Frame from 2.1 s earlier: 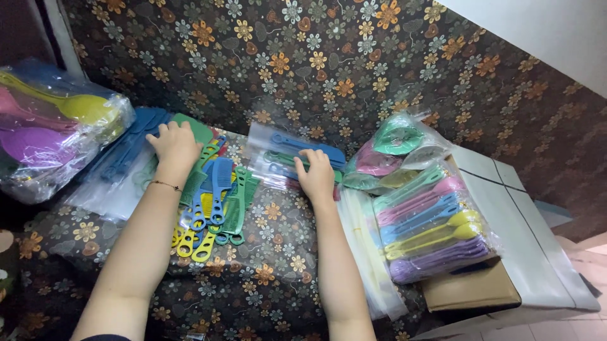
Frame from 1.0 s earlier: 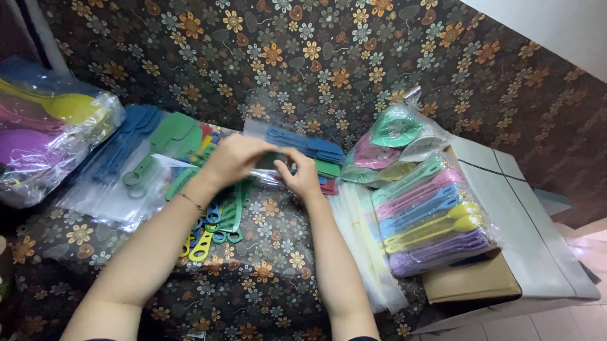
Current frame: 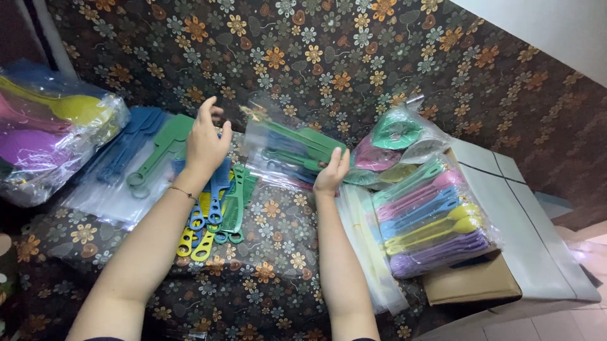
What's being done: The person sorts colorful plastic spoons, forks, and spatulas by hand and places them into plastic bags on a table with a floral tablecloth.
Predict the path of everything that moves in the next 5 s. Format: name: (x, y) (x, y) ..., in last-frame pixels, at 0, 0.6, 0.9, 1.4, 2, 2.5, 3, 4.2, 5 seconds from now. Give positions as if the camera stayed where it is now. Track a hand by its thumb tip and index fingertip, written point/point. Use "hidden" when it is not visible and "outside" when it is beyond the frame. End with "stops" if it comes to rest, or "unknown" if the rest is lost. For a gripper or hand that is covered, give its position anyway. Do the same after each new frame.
green spatula in clear sleeve: (299, 139) (265, 116) (256, 114) (312, 127) (303, 135) (281, 147) (300, 141) (305, 141) (305, 141)
green spatula in clear sleeve: (163, 148) (163, 148) (163, 148) (163, 148) (163, 148) (163, 148) (163, 148) (168, 146) (234, 140)
left hand: (227, 126)/(215, 99) (259, 144)/(253, 110) (264, 153)/(271, 141) (267, 158)/(279, 151) (257, 140)/(256, 135) (266, 156)/(266, 149) (238, 139)/(237, 137) (191, 135)/(176, 129) (241, 130)/(244, 126)
right hand: (343, 151)/(337, 149) (296, 150)/(298, 157) (277, 164)/(278, 162) (285, 154)/(280, 140) (287, 152)/(289, 156) (305, 152)/(298, 141) (314, 156)/(320, 141) (308, 149)/(308, 148) (287, 153)/(302, 132)

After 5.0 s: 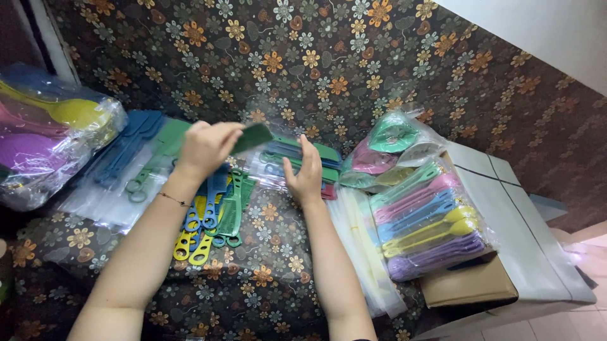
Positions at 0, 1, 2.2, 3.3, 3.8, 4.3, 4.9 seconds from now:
green spatula in clear sleeve: (232, 144) (286, 149) (310, 144) (303, 144) (298, 134) (289, 146) (308, 146)
left hand: (240, 134)/(242, 130) (235, 136)/(237, 131) (249, 145)/(249, 144) (247, 150)/(245, 138) (247, 144)/(248, 138) (256, 152)/(260, 148) (250, 140)/(250, 124)
right hand: (285, 157)/(300, 136) (330, 156)/(331, 150) (277, 165)/(278, 151) (311, 156)/(326, 138) (309, 151)/(328, 134) (294, 155)/(304, 134) (309, 152)/(303, 138)

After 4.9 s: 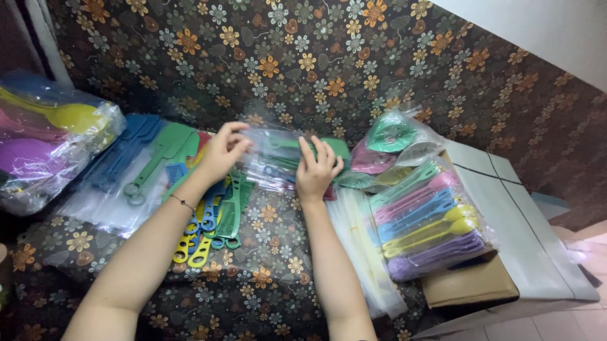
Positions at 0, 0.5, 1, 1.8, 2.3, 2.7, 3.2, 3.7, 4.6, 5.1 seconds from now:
pile of colorful plastic combs: (211, 204) (211, 204) (211, 204) (211, 204) (211, 204) (211, 204) (208, 191) (201, 185) (196, 185) (196, 185)
left hand: (247, 143)/(247, 126) (242, 141)/(244, 139) (234, 143)/(236, 138) (211, 138)/(211, 136) (225, 147)/(220, 142) (251, 155)/(252, 147) (245, 263)/(257, 244) (237, 226)/(228, 218) (266, 239)/(267, 232) (369, 235)/(377, 238)
right hand: (306, 154)/(301, 140) (310, 156)/(300, 143) (294, 158)/(302, 144) (286, 159)/(302, 147) (281, 161)/(295, 139) (279, 162)/(294, 140) (283, 163)/(296, 142) (285, 164)/(298, 143) (285, 165)/(297, 144) (275, 172)/(283, 149)

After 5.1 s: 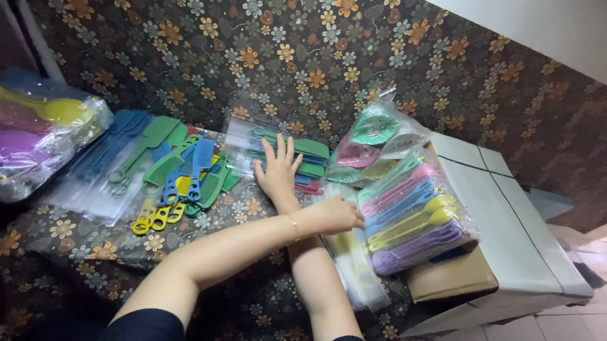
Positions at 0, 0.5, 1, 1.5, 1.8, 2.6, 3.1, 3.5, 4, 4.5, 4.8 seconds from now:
small clear plastic bag: hidden hidden (348, 223) (266, 122) (251, 130) (275, 156) (265, 159) (265, 158) (251, 142) (245, 139) (255, 138)
left hand: (350, 228)/(359, 231) (351, 235)/(356, 232) (359, 236)/(358, 229) (272, 131)/(269, 121) (247, 136)/(242, 117) (257, 152)/(261, 150) (252, 155)/(256, 152) (249, 158)/(255, 154) (225, 130)/(225, 129) (200, 116)/(199, 112) (231, 130)/(207, 105)
right hand: (255, 164)/(264, 141) (254, 163)/(263, 141) (254, 162)/(263, 141) (260, 160)/(272, 139) (258, 156)/(268, 133) (308, 149)/(309, 147) (280, 151)/(283, 131) (273, 158)/(269, 156) (280, 149)/(276, 150) (279, 149)/(277, 146) (280, 151)/(274, 145)

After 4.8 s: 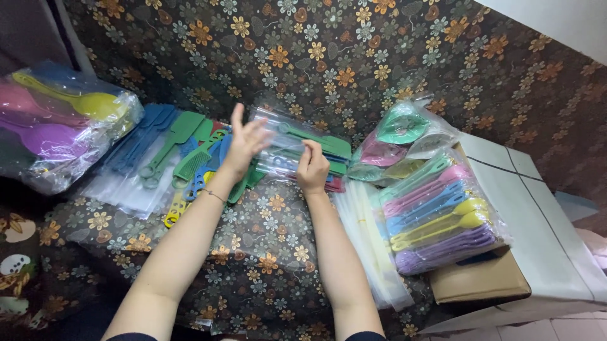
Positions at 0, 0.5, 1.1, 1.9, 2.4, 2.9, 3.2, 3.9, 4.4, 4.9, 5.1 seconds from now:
small clear plastic bag: (285, 135) (291, 137) (285, 153) (224, 110) (220, 110) (219, 106) (221, 99) (279, 154) stops
green plastic comb: hidden hidden hidden (241, 183) (239, 181) (242, 178) (309, 153) (333, 135) (329, 134) (326, 132) (319, 132)
left hand: (264, 128)/(238, 102) (277, 141)/(275, 117) (278, 143)/(284, 149) (221, 110)/(217, 99) (213, 113)/(209, 102) (216, 113)/(210, 101) (217, 114)/(217, 102) (271, 154)/(276, 148) (271, 150)/(268, 134) (272, 144)/(266, 138) (274, 145)/(268, 138)
right hand: (309, 149)/(303, 143) (319, 147)/(321, 136) (299, 152)/(287, 146) (261, 177)/(249, 170) (246, 186)/(245, 182) (253, 178)/(249, 173) (304, 148)/(301, 142) (316, 151)/(338, 136) (314, 150)/(334, 134) (309, 149)/(329, 133) (297, 151)/(320, 133)

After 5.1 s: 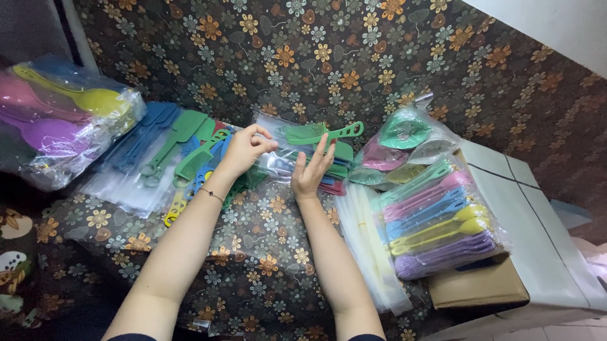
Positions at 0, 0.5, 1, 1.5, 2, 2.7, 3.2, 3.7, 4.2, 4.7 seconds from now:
green plastic comb: (323, 134) (326, 135) (325, 134) (321, 133) (324, 135) (325, 134) (324, 134) (316, 134) (312, 138) (309, 142)
right hand: (301, 153)/(324, 136) (303, 152)/(328, 136) (300, 152)/(327, 135) (299, 152)/(321, 134) (300, 153)/(325, 136) (299, 153)/(324, 136) (300, 154)/(324, 136) (302, 154)/(312, 137) (310, 154)/(309, 141) (316, 156)/(307, 148)

